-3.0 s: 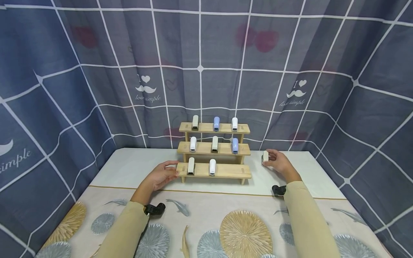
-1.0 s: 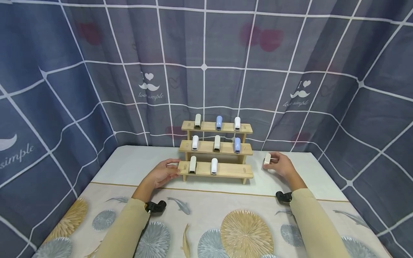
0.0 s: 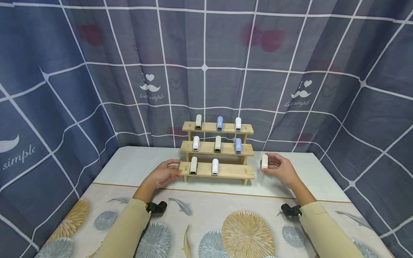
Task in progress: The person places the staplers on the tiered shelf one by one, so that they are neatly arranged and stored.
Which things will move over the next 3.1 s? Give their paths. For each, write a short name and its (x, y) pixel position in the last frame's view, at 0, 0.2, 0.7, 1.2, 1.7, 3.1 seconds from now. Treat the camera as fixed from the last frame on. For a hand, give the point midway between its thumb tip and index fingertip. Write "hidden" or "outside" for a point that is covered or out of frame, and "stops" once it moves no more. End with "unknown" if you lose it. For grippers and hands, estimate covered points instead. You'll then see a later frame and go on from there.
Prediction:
cream mini stapler: (264, 162) (261, 163) (254, 165) (245, 166) (239, 167) (238, 168)
right hand: (263, 163) (260, 164) (252, 167) (243, 168) (238, 169) (236, 170)

